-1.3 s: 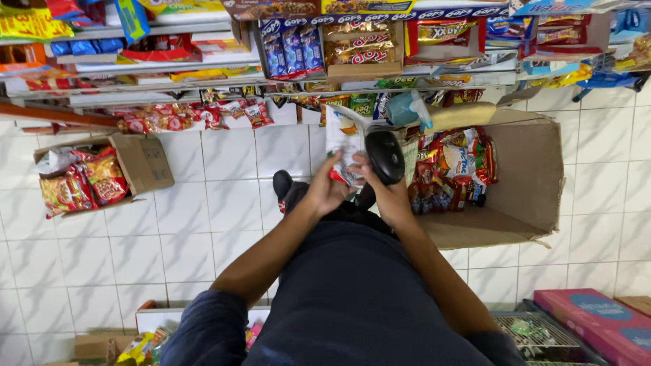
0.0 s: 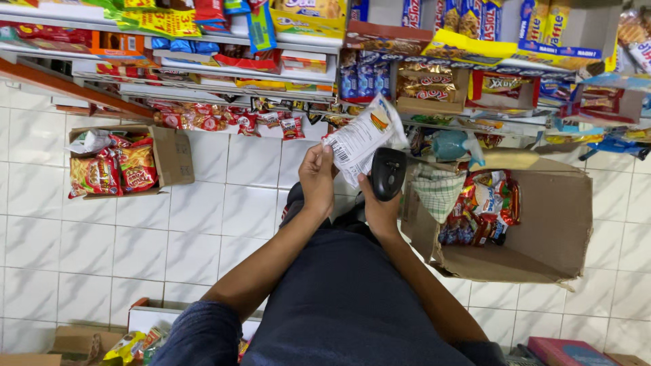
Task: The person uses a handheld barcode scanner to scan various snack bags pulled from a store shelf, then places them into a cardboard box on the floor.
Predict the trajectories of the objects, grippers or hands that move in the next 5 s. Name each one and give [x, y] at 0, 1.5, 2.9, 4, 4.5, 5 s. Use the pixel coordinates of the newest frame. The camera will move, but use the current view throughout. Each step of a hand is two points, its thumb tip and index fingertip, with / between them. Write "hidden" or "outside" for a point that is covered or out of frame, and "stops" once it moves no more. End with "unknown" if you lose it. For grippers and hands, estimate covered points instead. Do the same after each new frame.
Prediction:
black handheld barcode scanner: [387, 173] [392, 108] hidden hidden hidden [576, 139]
white TicTac snack bag: [364, 139] [325, 94] hidden hidden hidden hidden
left hand: [328, 149]/[333, 147] [308, 155]/[312, 145] unknown
right hand: [361, 177]/[367, 177] [357, 121]/[359, 109] unknown

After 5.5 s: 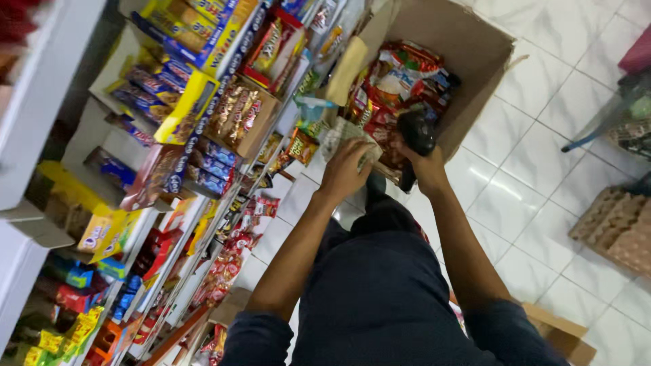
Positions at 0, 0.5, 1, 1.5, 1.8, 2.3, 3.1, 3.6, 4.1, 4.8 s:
black handheld barcode scanner: [416, 133] [410, 110] [391, 107] [396, 103] [417, 106] [424, 106] [330, 146] [281, 198] [253, 236] [266, 217]
white TicTac snack bag: [399, 77] [399, 77] [399, 77] [408, 85] [387, 96] [370, 122] [312, 195] [261, 251] [240, 269] [224, 259]
left hand: [370, 163]/[371, 145] [378, 167]/[373, 157] [377, 155]/[372, 139] [376, 153]/[370, 136] [373, 149]/[363, 123] [374, 138]/[339, 105] [303, 185]/[297, 176] [250, 243]/[230, 238] [231, 247]/[239, 249] [228, 261]/[224, 259]
right hand: [398, 145]/[398, 137] [398, 116]/[396, 115] [380, 112]/[382, 114] [387, 108]/[393, 114] [407, 115]/[398, 110] [427, 117]/[397, 124] [317, 170]/[320, 155] [274, 222]/[279, 209] [253, 254]/[250, 240] [262, 234]/[261, 222]

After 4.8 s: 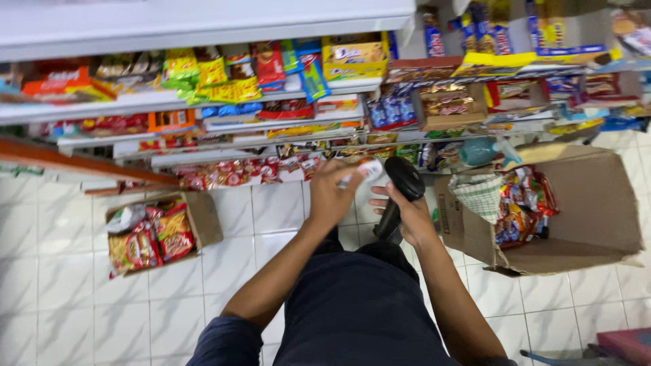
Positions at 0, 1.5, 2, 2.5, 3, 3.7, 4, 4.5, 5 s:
black handheld barcode scanner: [403, 181] hidden hidden hidden hidden hidden outside [563, 169] [524, 233]
right hand: [390, 188]/[386, 180] outside unknown

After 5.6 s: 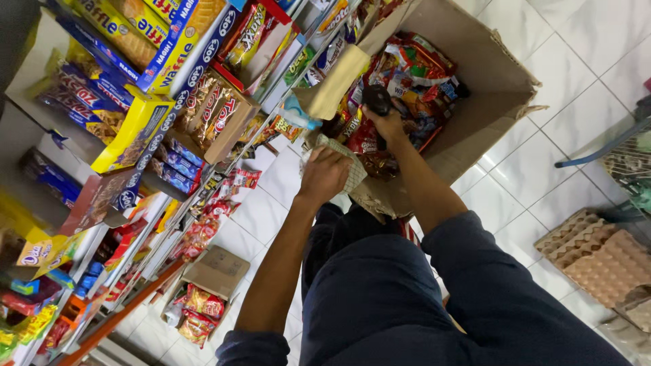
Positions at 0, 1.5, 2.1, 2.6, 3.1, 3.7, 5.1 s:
black handheld barcode scanner: [377, 101] [393, 99] [398, 134] [322, 135] [269, 173] [249, 204] [327, 156]
purple and white snack bag: hidden [361, 101] [351, 136] [298, 189] [237, 227] [247, 240] [266, 203]
left hand: [348, 168]/[350, 162] [351, 155]/[352, 146] [350, 147]/[344, 130] [268, 191]/[292, 191] [230, 253]/[212, 229] [235, 230]/[242, 225] [234, 208]/[248, 197]
right hand: [364, 110]/[368, 105] [383, 104]/[375, 100] [381, 153]/[379, 134] [308, 171]/[308, 149] [263, 201]/[264, 178] [246, 228]/[247, 208] [332, 171]/[337, 152]

